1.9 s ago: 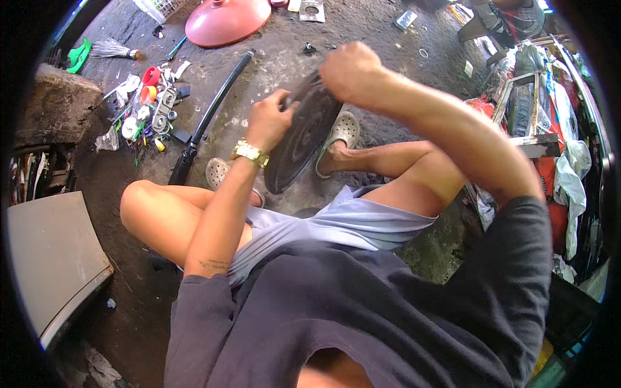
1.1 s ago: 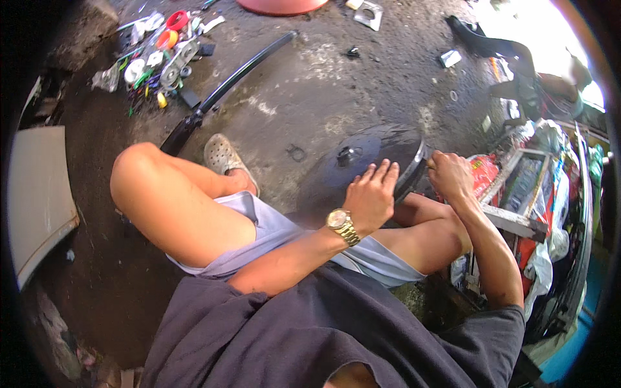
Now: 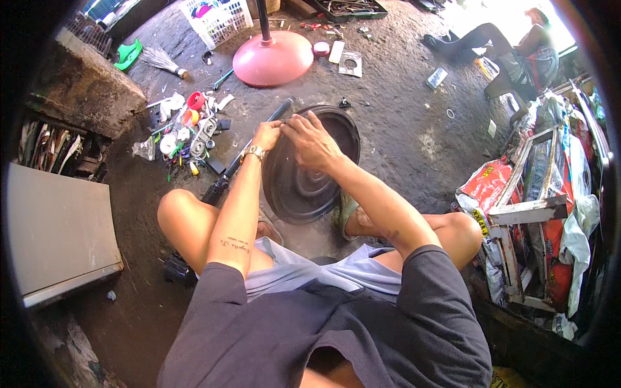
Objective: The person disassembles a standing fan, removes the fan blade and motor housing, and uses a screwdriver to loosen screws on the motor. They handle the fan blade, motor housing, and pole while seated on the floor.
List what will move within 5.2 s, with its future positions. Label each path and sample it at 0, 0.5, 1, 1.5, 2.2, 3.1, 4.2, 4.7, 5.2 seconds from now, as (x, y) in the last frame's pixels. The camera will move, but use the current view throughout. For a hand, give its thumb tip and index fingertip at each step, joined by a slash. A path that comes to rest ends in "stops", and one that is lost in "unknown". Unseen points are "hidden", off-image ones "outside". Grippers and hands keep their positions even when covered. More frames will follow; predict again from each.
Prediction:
black round fan base cover: (303, 165) (308, 151) (316, 129) (305, 141) (292, 169) (297, 175) (291, 180) (294, 173) (302, 149)
dark ribbed fan base weight disc: (312, 168) (314, 164) (315, 158) (316, 179) (368, 192) (372, 163) (368, 141) (379, 136) (416, 133)
left hand: (278, 128)/(284, 127) (274, 129)/(274, 126) (273, 131)/(267, 133) (258, 137)/(259, 135) (253, 159)/(244, 156) (266, 164)/(263, 163) (260, 179)/(243, 176) (248, 167)/(242, 165) (241, 141)/(232, 138)
right hand: (297, 149)/(284, 125) (278, 149)/(275, 127) (277, 151)/(277, 132) (279, 208)/(278, 201) (407, 203)/(391, 196) (416, 171)/(416, 166) (393, 153)/(398, 139) (408, 146)/(424, 131) (403, 180)/(409, 167)

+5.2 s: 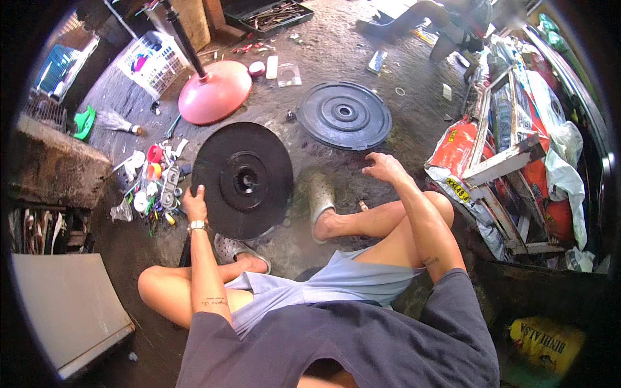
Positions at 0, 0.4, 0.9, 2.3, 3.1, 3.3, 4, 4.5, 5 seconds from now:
black round fan base cover: (244, 180) (275, 123) (409, 102) stops
black fan pole with metal inner tube: (224, 146) (224, 146) (224, 146) (224, 146) (228, 173) (229, 177) (71, 155) (128, 69) (168, 59)
black fan motor with blue control column: (186, 252) (186, 252) (186, 252) (186, 252) (183, 282) (188, 281) (148, 244) (212, 190) (226, 182)
left hand: (201, 185)/(193, 184) (222, 139)/(221, 139) (284, 186)/(279, 187) (245, 223)/(247, 224) (208, 241)/(192, 230) (212, 246)/(197, 235) (135, 207)/(115, 206) (206, 143)/(174, 140) (235, 160)/(200, 128)
right hand: (364, 172)/(367, 157) (370, 172)/(372, 163) (378, 165)/(383, 156) (449, 119)/(455, 117) (436, 210)/(437, 206) (460, 159)/(462, 153) (251, 182)/(240, 161) (218, 131)/(218, 119) (199, 95)/(212, 110)

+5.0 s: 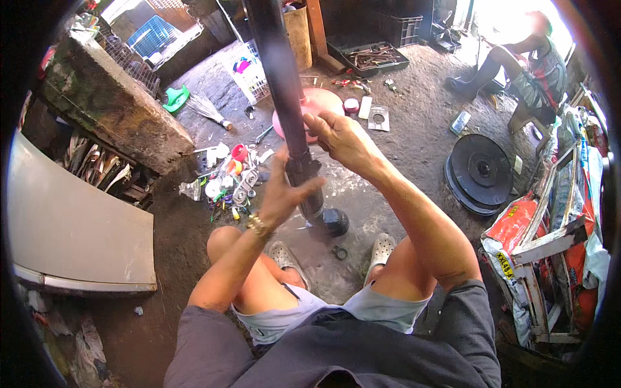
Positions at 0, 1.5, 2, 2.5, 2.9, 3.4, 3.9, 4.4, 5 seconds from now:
black fan pole with metal inner tube: (279, 73) (245, 80) (251, 78) (190, 94) (173, 116) (159, 145) (147, 162) (154, 157) (164, 98)
black fan motor with blue control column: (310, 197) (288, 192) (288, 193) (280, 189) (271, 193) (260, 209) (269, 198) (272, 203) (256, 181)
small black plastic knob: (374, 158) (374, 158) (374, 158) (374, 158) (374, 158) (374, 158) (314, 159) (360, 180) hidden
left hand: (322, 181)/(299, 144) (246, 120)/(251, 112) (250, 116)/(252, 113) (239, 127)/(236, 118) (226, 126)/(225, 127) (196, 146)/(207, 142) (215, 157)/(214, 156) (218, 150)/(217, 152) (225, 116)/(229, 124)
right hand: (308, 116)/(314, 132) (280, 148)/(285, 126) (283, 137)/(291, 130) (425, 96)/(421, 92) (447, 242)/(450, 242) (421, 189)/(424, 189) (317, 172)/(318, 167) (353, 193)/(356, 189) (459, 289)/(460, 289)

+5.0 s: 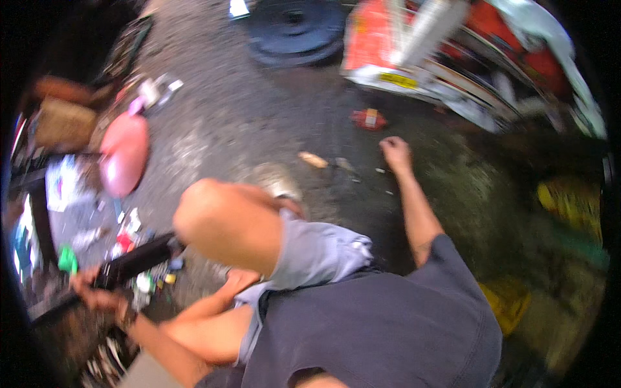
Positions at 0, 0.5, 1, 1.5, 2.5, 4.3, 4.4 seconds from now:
black fan pole with metal inner tube: (56, 305) hidden hidden hidden (43, 313) (85, 377) (86, 386)
black fan motor with blue control column: (141, 259) (144, 323) (156, 318) (155, 306) (161, 307) (175, 279) (174, 280)
right hand: (383, 141)/(385, 139) (149, 286)/(104, 240) (148, 283)/(128, 258) (148, 299)/(134, 283) (144, 285)/(124, 268) (170, 298)/(143, 277) (173, 298)/(146, 278)

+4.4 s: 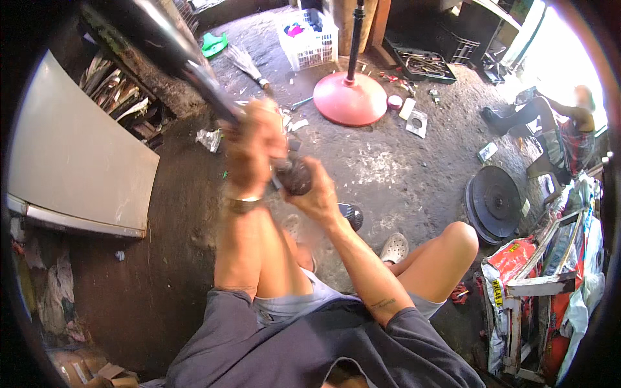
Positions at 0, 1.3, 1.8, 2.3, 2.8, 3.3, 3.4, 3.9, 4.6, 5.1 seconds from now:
black fan motor with blue control column: (312, 192) (353, 171) (373, 195) (377, 201) (357, 171) (317, 159) (314, 159) (273, 170) (292, 163) (271, 172)
left hand: (250, 92)/(246, 125) (245, 279)/(240, 283) unknown
right hand: (286, 193)/(303, 159) (338, 153)/(356, 139) (365, 166)/(387, 153) (377, 175)/(396, 165) (351, 175)/(367, 148) (375, 192)/(378, 170) (372, 200)/(374, 178) (503, 224)/(510, 212) (406, 311)/(408, 312) (412, 275)/(419, 271)

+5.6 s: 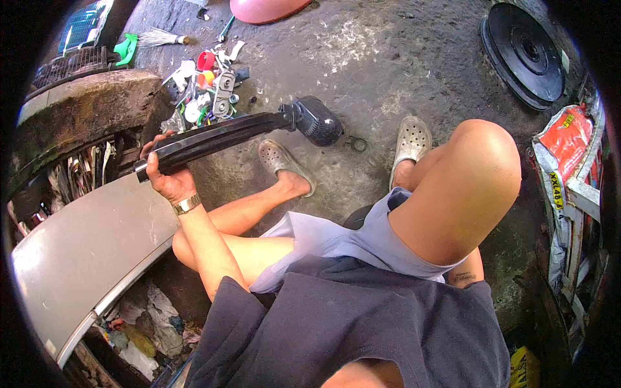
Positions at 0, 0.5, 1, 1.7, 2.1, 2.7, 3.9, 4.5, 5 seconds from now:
black fan motor with blue control column: (221, 136) (221, 144) (220, 144) (218, 140) (222, 138) (250, 145) (266, 149) (268, 147) (283, 149)
screwdriver with yellowish handle: hidden hidden hidden hidden hidden hidden (561, 240) (414, 179) (405, 210)
left hand: (152, 156)/(149, 139) (151, 175)/(159, 157) (158, 165)/(156, 157) (198, 138)/(173, 156) (199, 140)/(191, 153) (259, 143)/(244, 124) (285, 143)/(285, 134) (288, 139)/(288, 131) (287, 138)/(285, 125)
right hand: (467, 157)/(474, 152) (463, 174)/(470, 168) (457, 159)/(463, 154) (459, 164)/(465, 159) (465, 170)/(471, 167) (475, 182)/(481, 179) (565, 215)/(580, 197) (408, 132)/(415, 126) (382, 201)/(397, 167)

